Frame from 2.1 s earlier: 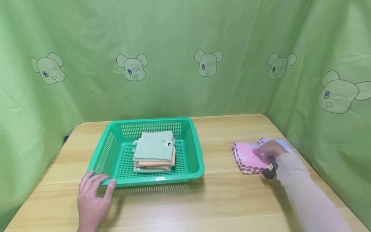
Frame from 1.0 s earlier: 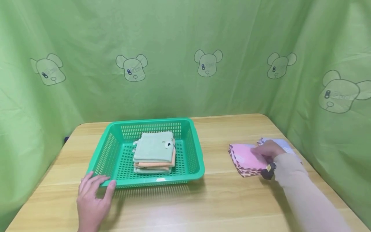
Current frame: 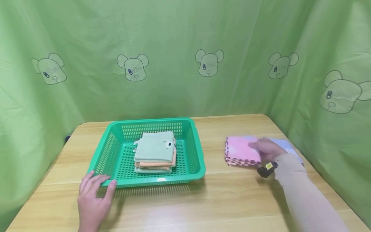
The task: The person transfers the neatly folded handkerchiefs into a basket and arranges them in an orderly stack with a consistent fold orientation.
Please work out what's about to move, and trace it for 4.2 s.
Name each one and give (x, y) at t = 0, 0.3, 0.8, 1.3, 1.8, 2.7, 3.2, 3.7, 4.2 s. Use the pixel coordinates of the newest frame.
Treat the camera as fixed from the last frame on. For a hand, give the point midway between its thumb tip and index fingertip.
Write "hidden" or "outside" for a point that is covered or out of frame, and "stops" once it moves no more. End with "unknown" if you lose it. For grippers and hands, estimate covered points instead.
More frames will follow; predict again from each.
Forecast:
pink folded handkerchief with checkered trim: (243, 150) (240, 148) (239, 146) (238, 144) (234, 142) (232, 140) (231, 138) (229, 135) (226, 133)
right hand: (254, 146) (251, 142) (251, 139) (250, 137) (247, 135) (244, 132) (243, 130) (241, 127) (239, 124)

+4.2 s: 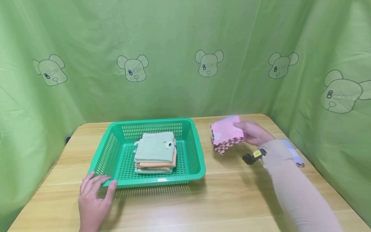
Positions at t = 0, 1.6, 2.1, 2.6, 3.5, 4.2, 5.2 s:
pink folded handkerchief with checkered trim: (227, 133) (221, 125) (219, 124) (217, 123) (210, 121) (204, 122) (197, 122)
right hand: (239, 124) (233, 116) (231, 115) (228, 113) (222, 112) (216, 112) (210, 113)

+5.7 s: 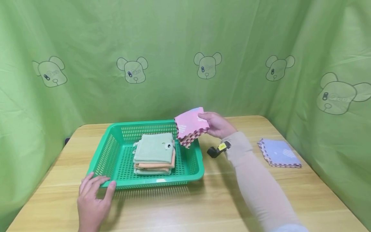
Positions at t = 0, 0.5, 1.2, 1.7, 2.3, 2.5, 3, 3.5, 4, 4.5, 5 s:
pink folded handkerchief with checkered trim: (191, 125) (185, 127) (178, 128) (173, 129) (169, 128) (167, 127) (161, 130) (157, 131) (147, 130) (150, 141) (152, 142)
right hand: (204, 115) (198, 117) (192, 118) (188, 118) (183, 118) (182, 117) (177, 119) (174, 123) (167, 123) (169, 135) (175, 138)

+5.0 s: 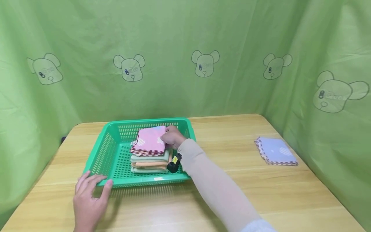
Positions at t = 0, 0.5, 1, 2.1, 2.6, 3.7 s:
right hand: (172, 137) (174, 139) (175, 138) (173, 128) (185, 119) (241, 120)

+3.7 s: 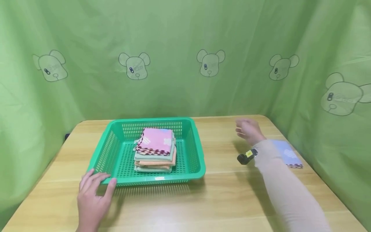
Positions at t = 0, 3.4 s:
blue folded handkerchief with checkered trim: (284, 152) (268, 151)
right hand: (246, 121) (284, 153)

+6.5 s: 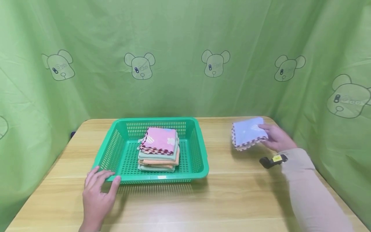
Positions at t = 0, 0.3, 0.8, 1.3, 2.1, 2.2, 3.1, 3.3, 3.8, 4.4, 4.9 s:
blue folded handkerchief with checkered trim: (249, 133) (247, 131) (243, 130) (238, 129) (232, 126) (231, 125) (225, 121) (223, 120) (217, 120) (209, 120) (200, 121)
right hand: (263, 127) (261, 124) (256, 122) (250, 124) (245, 117) (245, 116) (239, 112) (236, 111) (230, 111) (223, 111) (215, 112)

